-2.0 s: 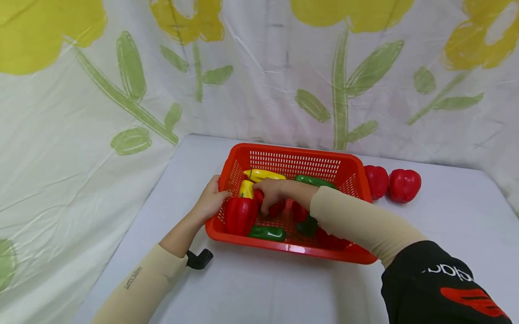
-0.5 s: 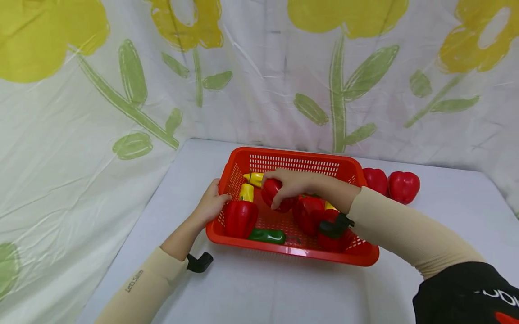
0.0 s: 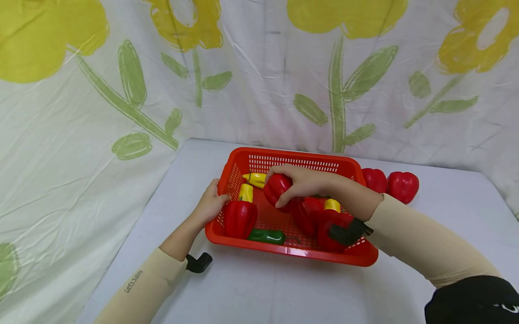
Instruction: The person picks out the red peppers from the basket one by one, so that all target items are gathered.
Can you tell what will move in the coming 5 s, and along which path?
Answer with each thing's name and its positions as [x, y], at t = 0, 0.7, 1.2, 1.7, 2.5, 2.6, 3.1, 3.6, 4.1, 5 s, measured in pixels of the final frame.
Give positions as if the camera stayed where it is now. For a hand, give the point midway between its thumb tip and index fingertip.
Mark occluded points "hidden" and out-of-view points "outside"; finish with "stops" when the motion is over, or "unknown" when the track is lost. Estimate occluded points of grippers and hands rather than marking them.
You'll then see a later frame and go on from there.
red bell pepper: [281, 193] [307, 191] [336, 200] [361, 210] [390, 224] [391, 225] [403, 224] [397, 219] [386, 222] [383, 222]
right hand: [268, 196] [294, 189] [325, 197] [352, 206] [383, 219] [385, 220] [398, 217] [395, 213] [381, 214] [377, 210]

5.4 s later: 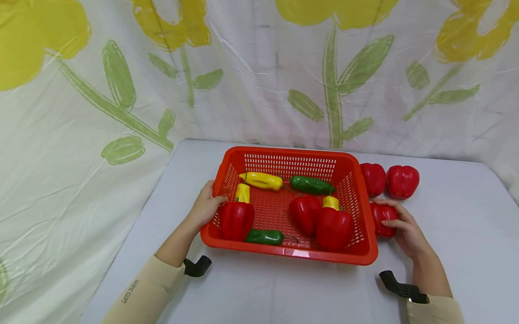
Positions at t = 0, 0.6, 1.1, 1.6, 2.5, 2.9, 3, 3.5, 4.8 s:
right hand: [376, 208] [378, 211] [381, 209] [378, 209] [386, 197] [374, 194] [369, 194] [341, 190] [281, 194]

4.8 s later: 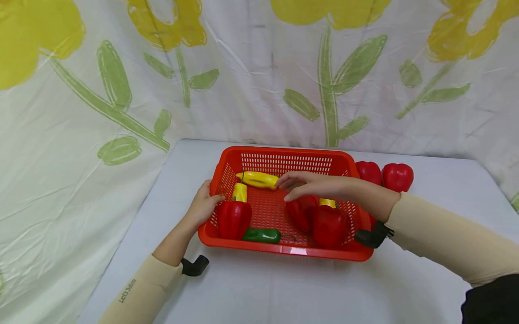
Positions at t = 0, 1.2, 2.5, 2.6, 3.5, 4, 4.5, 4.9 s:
red bell pepper: [234, 219] [234, 219] [232, 220] [233, 220] [236, 218] [237, 215] [244, 208] [253, 206]
right hand: [278, 192] [236, 209] [217, 215] [217, 215] [219, 219] [221, 218] [227, 212] [236, 208]

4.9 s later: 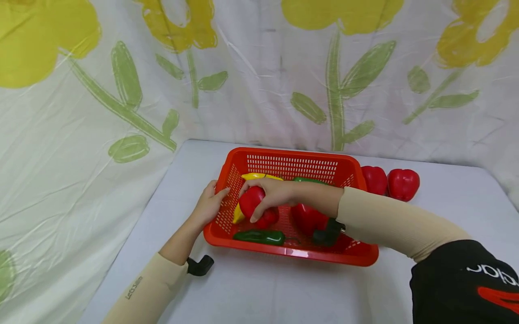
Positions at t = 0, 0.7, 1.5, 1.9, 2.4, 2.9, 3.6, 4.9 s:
red bell pepper: [259, 207] [284, 207] [320, 202] [347, 201] [369, 212] [400, 213] [426, 222] [432, 227]
right hand: [242, 209] [266, 204] [307, 193] [338, 190] [361, 197] [397, 199] [425, 208] [432, 215]

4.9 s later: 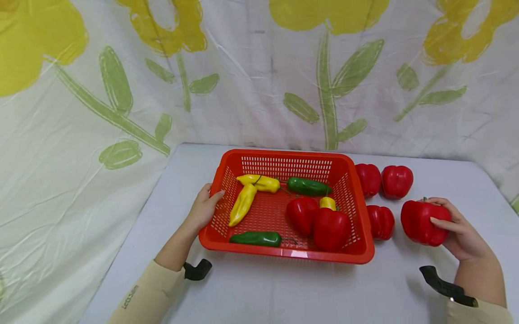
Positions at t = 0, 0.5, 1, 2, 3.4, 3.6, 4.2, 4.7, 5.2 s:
red bell pepper: [426, 222] [419, 223] [415, 226] [413, 226] stops
right hand: [426, 210] [419, 210] [410, 213] [409, 213] [419, 194] [411, 193] [382, 199] [362, 204] [347, 213]

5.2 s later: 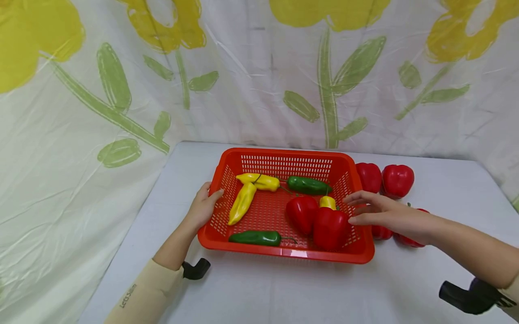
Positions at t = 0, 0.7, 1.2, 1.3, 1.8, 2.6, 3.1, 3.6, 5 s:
red bell pepper: [331, 229] [330, 229] [324, 229] [323, 229] [314, 229] [303, 231] [299, 230] [300, 225] [312, 214]
right hand: [347, 213] [334, 218] [316, 222] [313, 222] [297, 226] [288, 232] [283, 233] [283, 228] [294, 210]

